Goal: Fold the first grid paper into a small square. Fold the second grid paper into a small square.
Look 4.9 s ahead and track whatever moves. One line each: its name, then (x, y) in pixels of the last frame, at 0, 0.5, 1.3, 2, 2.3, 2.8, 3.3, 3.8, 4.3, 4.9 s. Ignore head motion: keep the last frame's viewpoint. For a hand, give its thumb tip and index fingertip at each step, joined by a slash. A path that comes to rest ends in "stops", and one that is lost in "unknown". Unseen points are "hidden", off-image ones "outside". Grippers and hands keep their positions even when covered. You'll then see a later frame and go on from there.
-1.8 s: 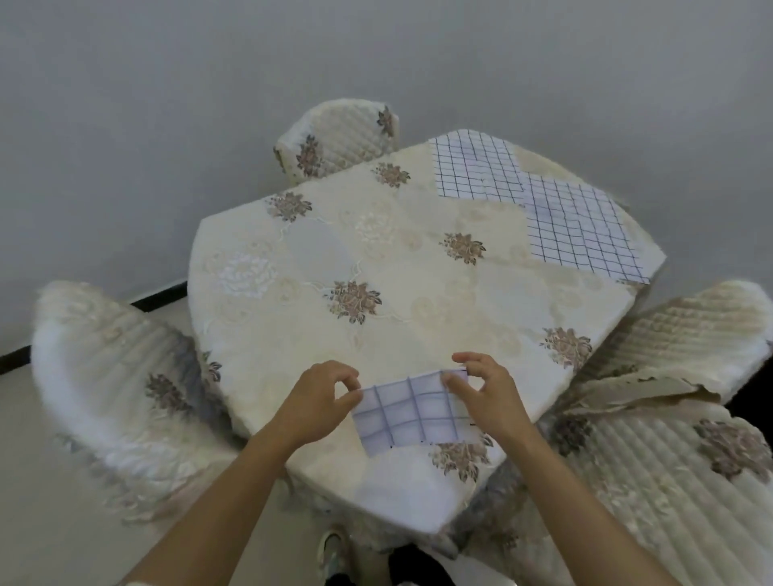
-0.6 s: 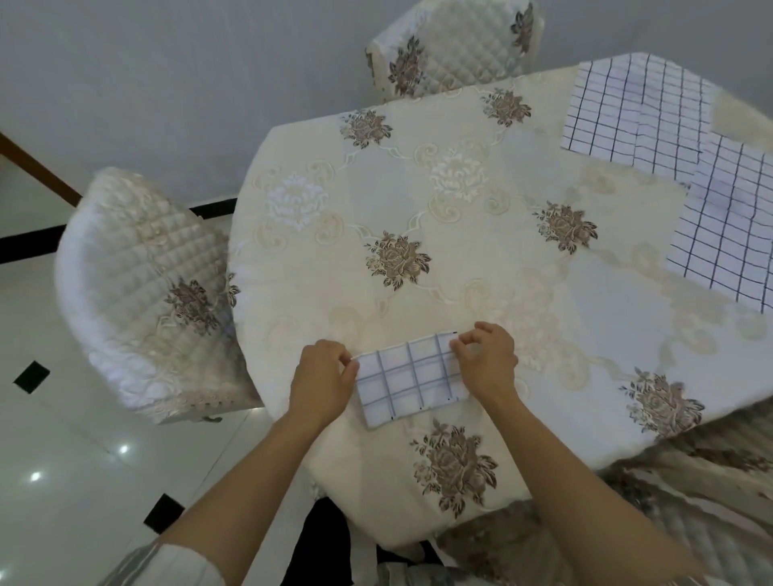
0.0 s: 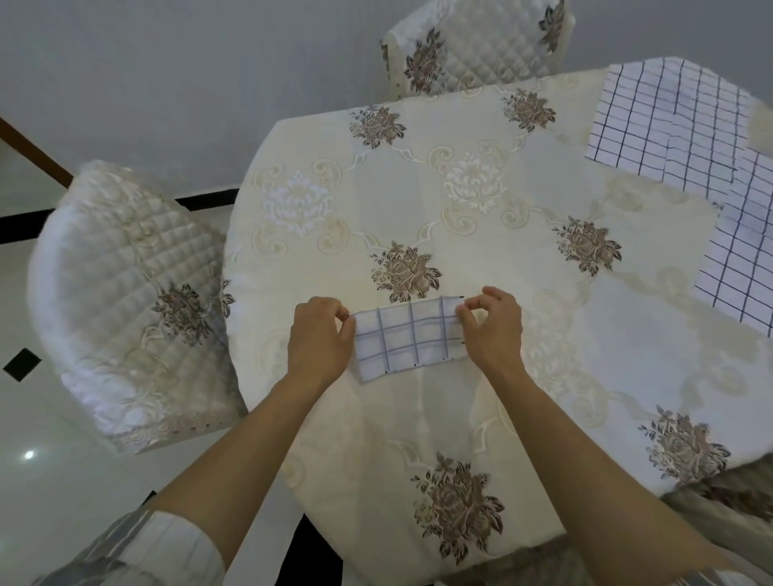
small folded grid paper: (409, 337) (403, 310) (387, 303) (404, 303) stops
left hand: (348, 317)/(345, 321) (347, 288)/(348, 291) (382, 332)/(363, 287) (367, 318)/(330, 267) (358, 325)/(321, 258) (534, 561)/(503, 432) outside unknown
right hand: (462, 305)/(462, 307) (453, 279)/(451, 278) (390, 317)/(400, 277) (456, 310)/(488, 264) (489, 354)/(538, 291) outside unknown

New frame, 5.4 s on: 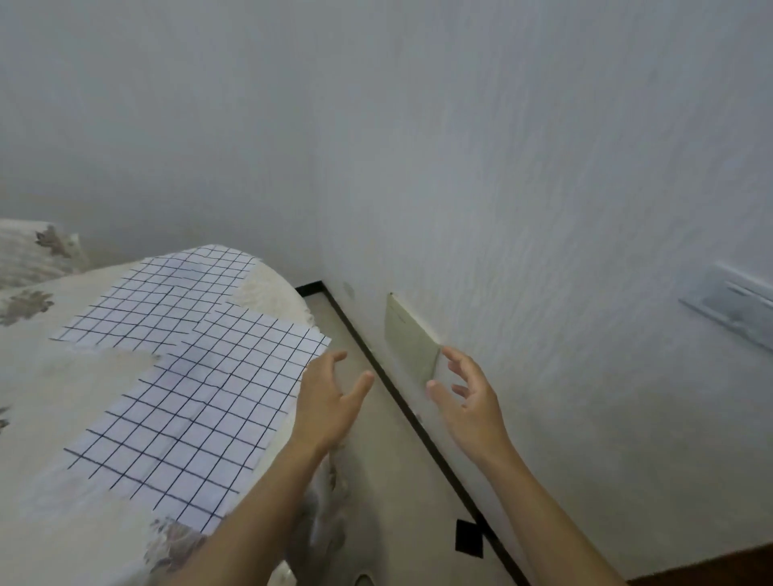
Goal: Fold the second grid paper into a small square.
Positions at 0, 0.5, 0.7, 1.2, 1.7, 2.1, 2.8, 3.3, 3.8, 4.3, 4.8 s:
white grid paper sheet: (203, 408) (203, 408) (203, 408) (203, 408) (203, 408) (203, 408) (203, 408) (229, 397) (228, 387) (222, 411) (229, 393)
left hand: (370, 373)/(348, 352) (345, 298)/(324, 293) (334, 293)/(311, 293) (275, 274)/(249, 281) (219, 290)/(194, 306) (237, 307)/(221, 330) (317, 315)/(294, 345) (335, 331)/(309, 346) (314, 336)/(315, 333) (305, 356)/(305, 359) (276, 366)/(278, 361)
right hand: (430, 381)/(442, 347) (385, 292)/(387, 268) (368, 279)/(366, 258) (300, 244)/(288, 228) (229, 248)/(210, 238) (226, 277)/(203, 277) (287, 320)/(266, 328) (289, 320)/(267, 329) (305, 309)/(271, 326) (265, 316)/(261, 317) (265, 297)/(265, 299)

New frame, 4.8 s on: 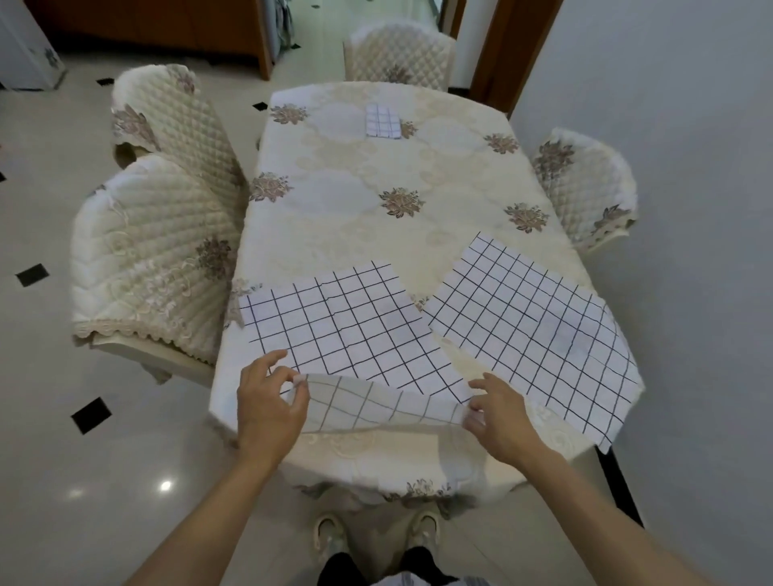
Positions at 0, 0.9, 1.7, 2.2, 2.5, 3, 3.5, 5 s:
white grid paper sheet: (353, 353) (331, 337) (332, 334) (337, 337) (335, 339) (335, 335) (332, 335) (340, 326)
left hand: (302, 384)/(301, 384) (226, 323)/(223, 325) (254, 281)/(245, 263) (304, 339)/(304, 301) (284, 348)/(277, 297) (308, 353)/(311, 308) (292, 356)/(293, 300) (243, 376)/(271, 338)
right hand: (464, 415)/(466, 416) (402, 295)/(408, 294) (358, 280)/(371, 259) (313, 338)/(321, 297) (348, 337)/(364, 295) (316, 348)/(328, 305) (368, 342)/(394, 307) (277, 370)/(313, 349)

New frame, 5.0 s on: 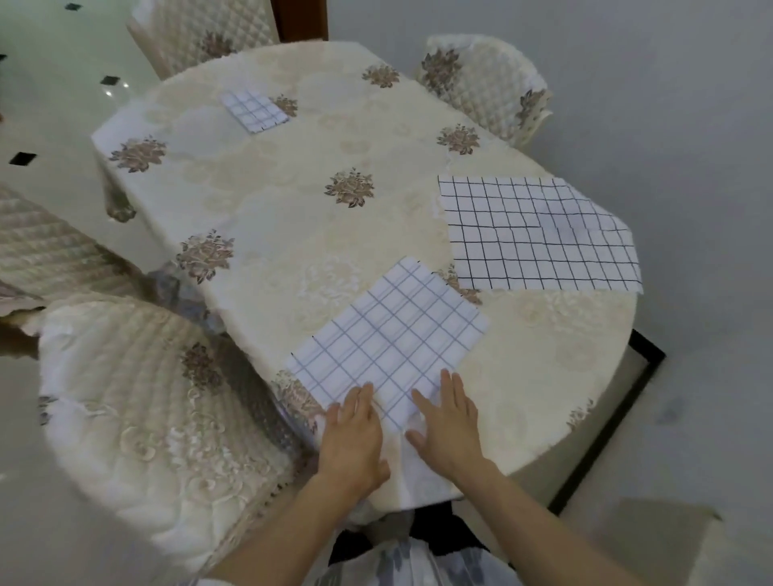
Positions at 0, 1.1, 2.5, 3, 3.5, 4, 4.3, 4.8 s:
white grid paper sheet: (386, 342) (401, 360) (411, 381) (413, 382) (417, 382) (430, 370) (424, 365) (431, 343)
left hand: (384, 457)/(371, 403) (419, 451)/(419, 437) (339, 368)/(357, 325) (343, 352)/(359, 315) (354, 362)/(371, 321) (407, 388)/(404, 345) (446, 466)/(439, 400) (390, 378)/(391, 380)
right hand: (406, 426)/(416, 382) (449, 413)/(452, 396) (466, 396)/(455, 396) (469, 395)/(459, 396) (470, 389)/(462, 393) (477, 365)/(474, 384) (475, 373)/(468, 390) (467, 404)/(461, 398)

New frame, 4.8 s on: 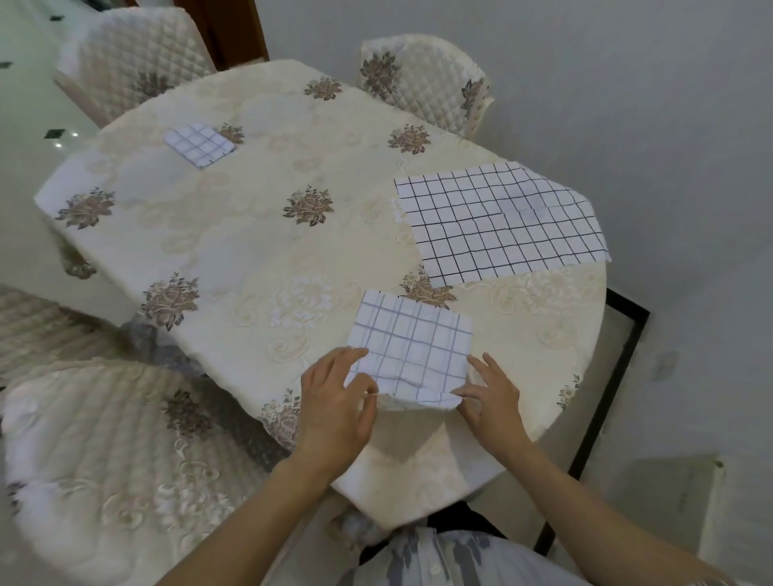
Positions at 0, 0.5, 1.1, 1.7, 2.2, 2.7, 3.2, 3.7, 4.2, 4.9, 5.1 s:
white grid paper sheet: (408, 350) (429, 353) (408, 350) (409, 346) stops
left hand: (370, 395)/(371, 397) (419, 328)/(422, 328) (362, 365)/(358, 343) (352, 372)/(347, 350) (366, 370)/(328, 334) (363, 373)/(331, 340) (362, 378)/(341, 347) (361, 378)/(344, 346) (357, 369)/(342, 348) (354, 371)/(349, 349) (354, 371)/(351, 349)
right hand: (455, 403)/(448, 398) (451, 409)/(456, 400) (438, 395)/(447, 398) (457, 384)/(457, 397) (465, 383)/(465, 393) (467, 382)/(468, 391) (473, 382)/(472, 391) (483, 381)/(478, 392) (472, 386)/(474, 396) stops

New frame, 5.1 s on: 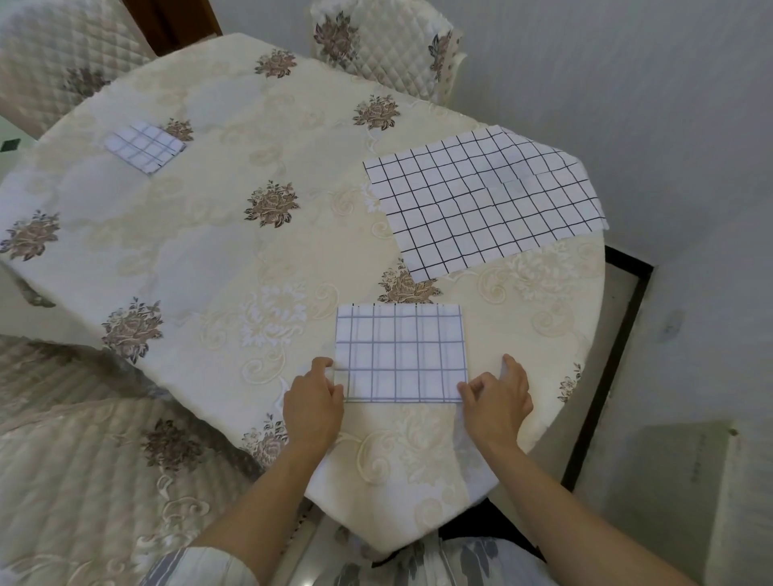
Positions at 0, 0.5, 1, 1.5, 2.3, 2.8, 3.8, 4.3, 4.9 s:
white grid paper sheet: (400, 353) (401, 351) (401, 351) (401, 352) (400, 351) (400, 350) (341, 408) (337, 413) (346, 409)
left hand: (336, 387)/(331, 364) (399, 389)/(390, 361) (378, 404)/(370, 367) (333, 398)/(331, 357) (410, 393)/(429, 332) (398, 411)/(408, 396) (309, 455)/(307, 451) (293, 471)/(296, 463) (303, 475)/(305, 463)
right hand: (462, 383)/(468, 398) (447, 386)/(460, 356) (452, 391)/(463, 350) (469, 387)/(463, 347) (467, 389)/(466, 346) (472, 380)/(465, 347) (401, 432)/(388, 388) (407, 419)/(374, 408) (410, 423)/(396, 424)

